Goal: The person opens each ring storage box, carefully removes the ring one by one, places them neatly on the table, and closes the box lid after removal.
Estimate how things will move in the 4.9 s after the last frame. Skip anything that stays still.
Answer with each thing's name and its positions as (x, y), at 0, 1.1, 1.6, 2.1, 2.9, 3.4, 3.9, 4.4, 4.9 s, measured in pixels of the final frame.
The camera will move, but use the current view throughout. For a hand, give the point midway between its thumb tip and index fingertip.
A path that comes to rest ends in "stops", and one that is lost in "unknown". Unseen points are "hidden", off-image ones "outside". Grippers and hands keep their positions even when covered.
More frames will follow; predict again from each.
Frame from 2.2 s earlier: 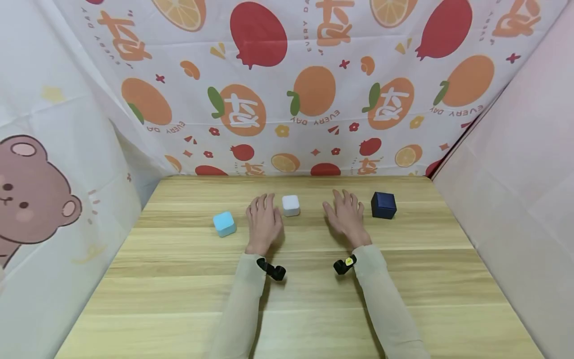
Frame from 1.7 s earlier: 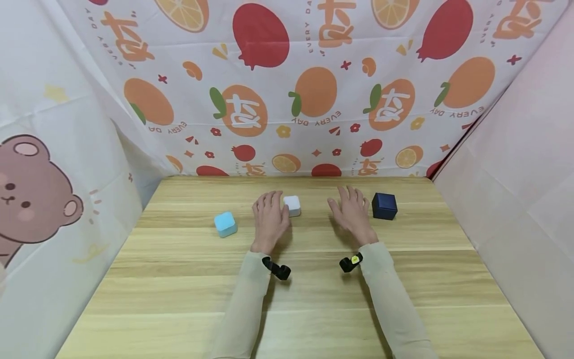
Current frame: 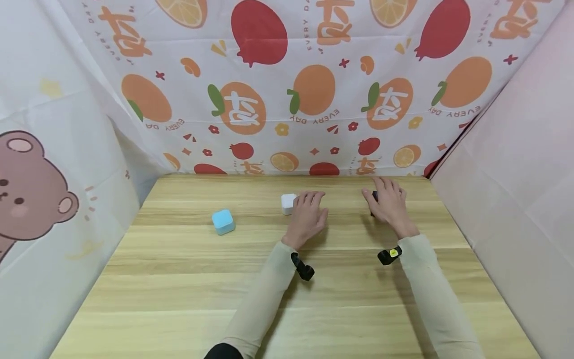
left hand: (311, 201) (342, 205) (349, 208) (355, 202) (362, 201) stops
right hand: (354, 182) (367, 191) (371, 194) (371, 194) (371, 199) stops

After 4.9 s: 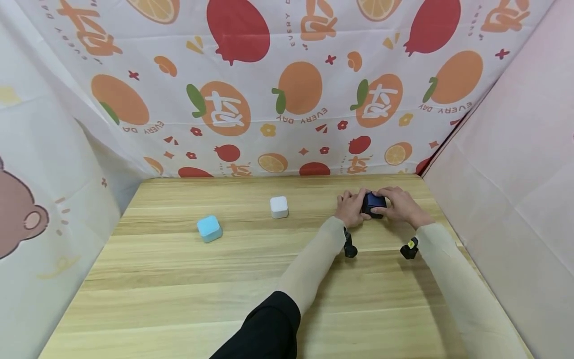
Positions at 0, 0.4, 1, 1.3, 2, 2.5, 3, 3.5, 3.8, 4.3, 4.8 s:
right hand: (359, 202) (359, 201) (360, 200) (359, 198) (360, 195) (360, 194) (360, 192) stops

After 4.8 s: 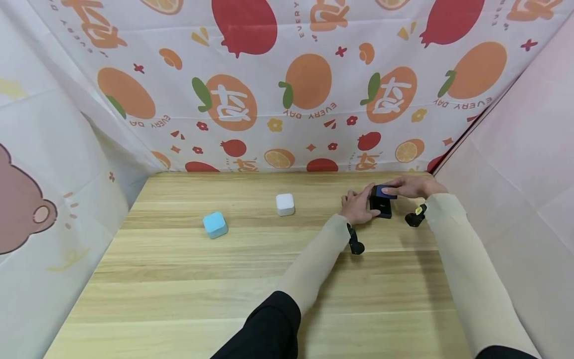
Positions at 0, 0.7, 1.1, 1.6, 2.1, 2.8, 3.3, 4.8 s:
right hand: (367, 188) (367, 187) (367, 188) (369, 185) (371, 182) (374, 178) (375, 182) (374, 205)

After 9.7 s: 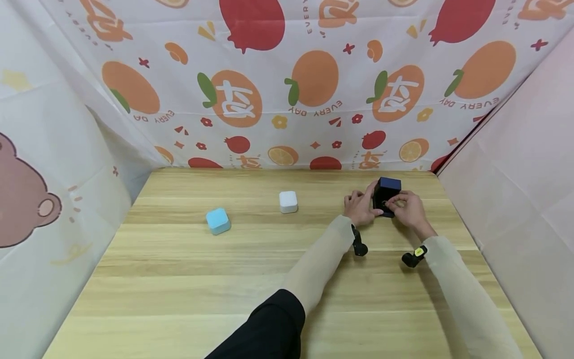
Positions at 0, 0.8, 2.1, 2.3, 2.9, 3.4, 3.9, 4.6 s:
small metal ring: (387, 202) (386, 200) (386, 201) (387, 201) (386, 207) (387, 209) (388, 214) (388, 224)
right hand: (375, 205) (376, 203) (378, 204) (378, 204) (377, 209) (378, 212) (379, 217) (378, 224)

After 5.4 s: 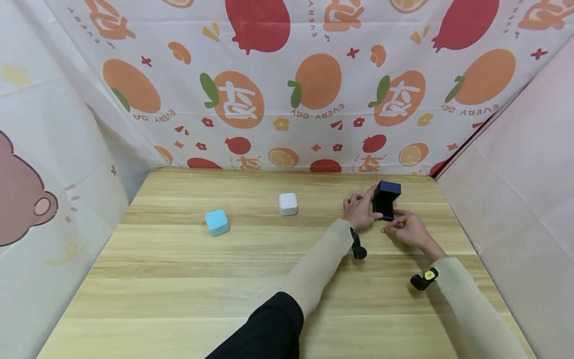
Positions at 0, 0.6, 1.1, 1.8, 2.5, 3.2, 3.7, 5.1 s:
left hand: (366, 199) (365, 199) (365, 199) (364, 199) (362, 202) (361, 201) (357, 199) (315, 163)
right hand: (374, 231) (373, 231) (373, 231) (373, 228) (373, 227) (375, 223) (383, 210) (373, 159)

